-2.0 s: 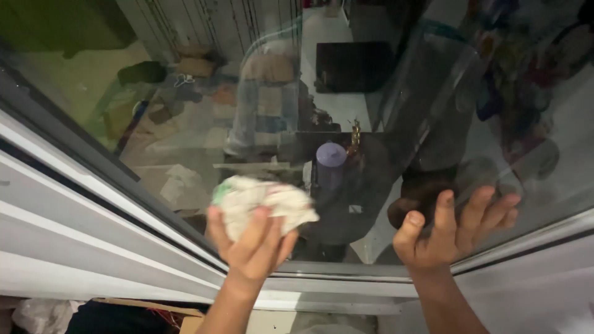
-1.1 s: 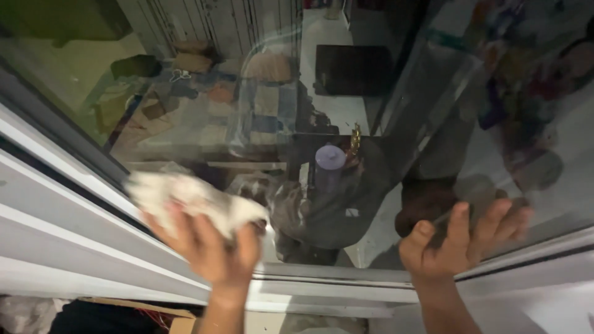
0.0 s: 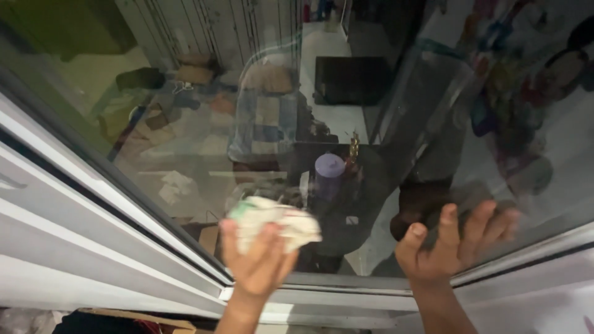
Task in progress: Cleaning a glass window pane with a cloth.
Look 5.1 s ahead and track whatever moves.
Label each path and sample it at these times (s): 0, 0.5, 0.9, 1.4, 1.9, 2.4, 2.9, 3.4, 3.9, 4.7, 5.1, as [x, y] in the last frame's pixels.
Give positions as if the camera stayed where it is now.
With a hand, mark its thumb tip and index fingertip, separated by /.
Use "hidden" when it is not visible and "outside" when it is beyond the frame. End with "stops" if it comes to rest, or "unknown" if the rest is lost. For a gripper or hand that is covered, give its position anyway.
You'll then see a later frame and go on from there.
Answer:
white patterned cloth: [274, 225] [322, 223] [246, 186] [211, 205] [241, 230] [328, 253] [314, 219] [208, 168] [173, 185] [173, 186] [216, 182]
left hand: [293, 245]/[284, 235] [332, 239]/[334, 238] [278, 204]/[265, 196] [248, 218]/[224, 206] [271, 246]/[254, 240] [343, 278]/[338, 263] [334, 242]/[331, 233] [241, 183]/[216, 179] [215, 211]/[182, 188] [214, 205]/[180, 190] [258, 200]/[231, 186]
right hand: [423, 223]/[452, 201] [427, 232]/[448, 209] [431, 238]/[457, 217] [434, 252]/[467, 225] [430, 255]/[463, 227] [436, 260]/[473, 234] [418, 258]/[453, 234] [419, 236]/[445, 216] stops

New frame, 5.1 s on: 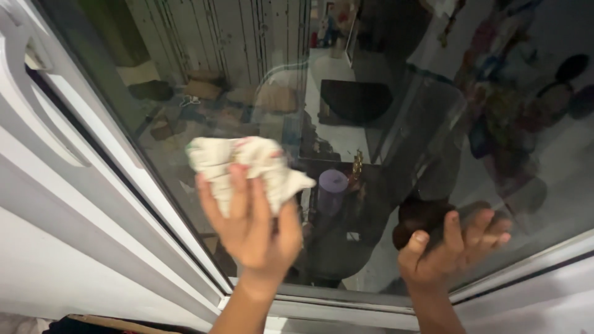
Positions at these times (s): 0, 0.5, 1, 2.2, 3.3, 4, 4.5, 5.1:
white patterned cloth: [246, 173] [427, 204] [570, 225] [443, 228] [376, 217] [302, 145] [156, 90] [134, 58]
left hand: [282, 192]/[262, 175] [458, 260]/[468, 228] [340, 242]/[336, 209] [263, 226]/[233, 198] [253, 227]/[226, 203] [242, 234]/[226, 207] [240, 235]/[218, 208] [242, 242]/[224, 213]
right hand: [426, 231]/[455, 210] [460, 267]/[485, 232] [518, 234]/outside [411, 235]/[428, 234] [349, 222]/[370, 217] [289, 146]/[279, 104] [169, 88]/[131, 65] [156, 105]/[89, 79]

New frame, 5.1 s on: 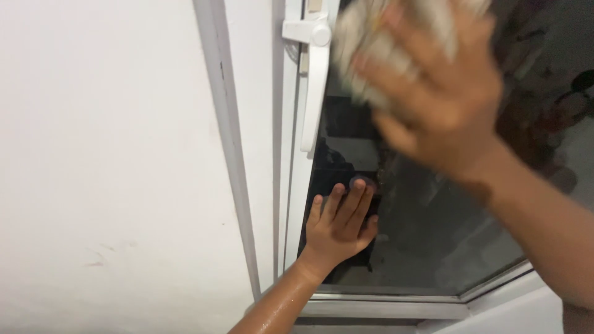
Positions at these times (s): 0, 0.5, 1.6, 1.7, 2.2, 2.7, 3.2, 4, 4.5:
white patterned cloth: [394, 42] outside [456, 110] [524, 10] [467, 136] [550, 3] outside outside [575, 130]
left hand: [371, 213]/[371, 184] [369, 215]/[364, 185] [400, 205]/[382, 175] [403, 206]/[384, 177] [403, 201]/[385, 174] [404, 198]/[387, 171] stops
right hand: [372, 83]/[359, 58] outside [455, 108]/[447, 120] [509, 22]/[489, 32] [478, 155]/[465, 154] [540, 34]/[519, 30] [588, 62]/outside outside [538, 152]/[552, 134]

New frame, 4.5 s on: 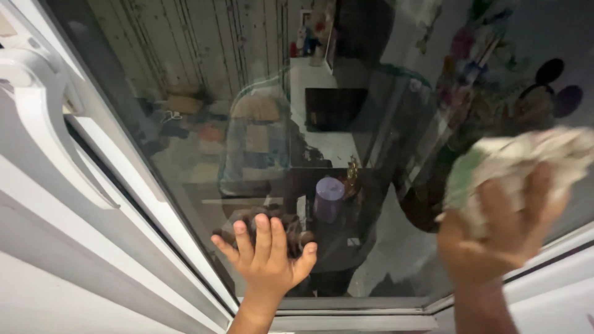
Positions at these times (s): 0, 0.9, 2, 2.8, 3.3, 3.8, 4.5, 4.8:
white patterned cloth: [515, 176] [393, 232] [422, 243] [470, 263] [462, 267] [434, 248] [461, 238] [486, 198]
left hand: [312, 241]/[277, 217] [307, 242]/[270, 215] [301, 264]/[271, 234] [307, 272]/[272, 241] [305, 269]/[273, 238] [303, 260]/[271, 239] [302, 254]/[269, 231] [304, 252]/[271, 229]
right hand: [474, 197]/[477, 182] [376, 241]/[372, 238] [387, 256]/[395, 247] [433, 272]/[442, 263] [421, 276]/[435, 263] [411, 264]/[411, 256] [417, 250]/[430, 238] [428, 219]/[449, 201]

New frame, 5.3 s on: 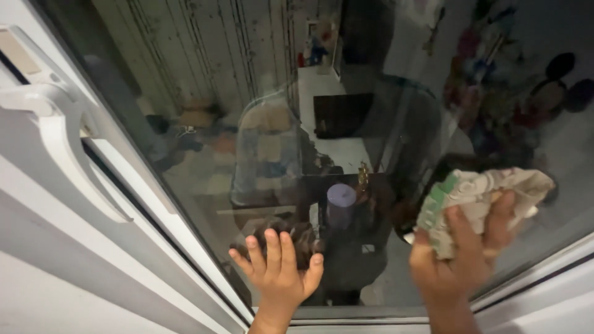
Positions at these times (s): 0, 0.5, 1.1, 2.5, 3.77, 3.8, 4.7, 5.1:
white patterned cloth: [481, 206] [462, 227] [532, 216] [516, 212] [464, 217] [448, 222] [492, 239] [423, 242]
left hand: [317, 255]/[284, 232] [318, 254]/[286, 232] [318, 257]/[285, 234] [323, 258]/[290, 235] [323, 262]/[291, 243] [323, 262]/[291, 243] [327, 262]/[297, 240] [329, 262]/[297, 240]
right hand: [436, 229]/[444, 211] [428, 242]/[434, 235] [477, 235]/[497, 220] [472, 235]/[479, 222] [423, 238]/[428, 231] [412, 243]/[413, 241] [460, 258]/[460, 247] [397, 260]/[391, 257]

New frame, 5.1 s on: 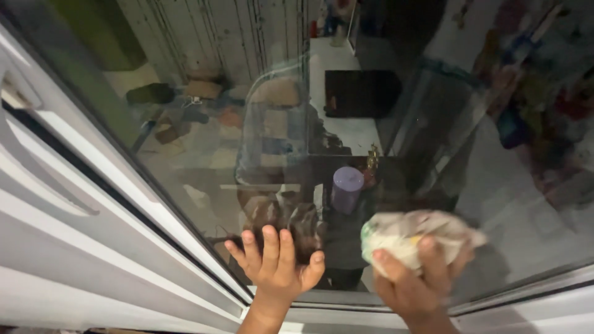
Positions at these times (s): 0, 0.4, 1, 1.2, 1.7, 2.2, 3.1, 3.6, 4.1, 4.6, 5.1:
white patterned cloth: [420, 239] [458, 225] [482, 229] [427, 249] [449, 243] [334, 270] [197, 232] [252, 309] [253, 309] [255, 311] [255, 319]
left hand: [318, 252]/[286, 228] [317, 250]/[285, 230] [318, 251]/[285, 232] [318, 254]/[284, 233] [320, 257]/[289, 232] [316, 299]/[302, 278] outside/[184, 299] outside/[243, 326] outside [247, 317]/[250, 322] [238, 333]/outside
right hand: [389, 255]/[384, 253] [415, 246]/[411, 241] [436, 246]/[442, 241] [390, 255]/[389, 262] [404, 258]/[413, 252] [319, 291]/[312, 275] [185, 241]/[165, 266] [246, 301]/[245, 298] [258, 326]/[256, 312] [258, 333]/[248, 323] [255, 323]/outside

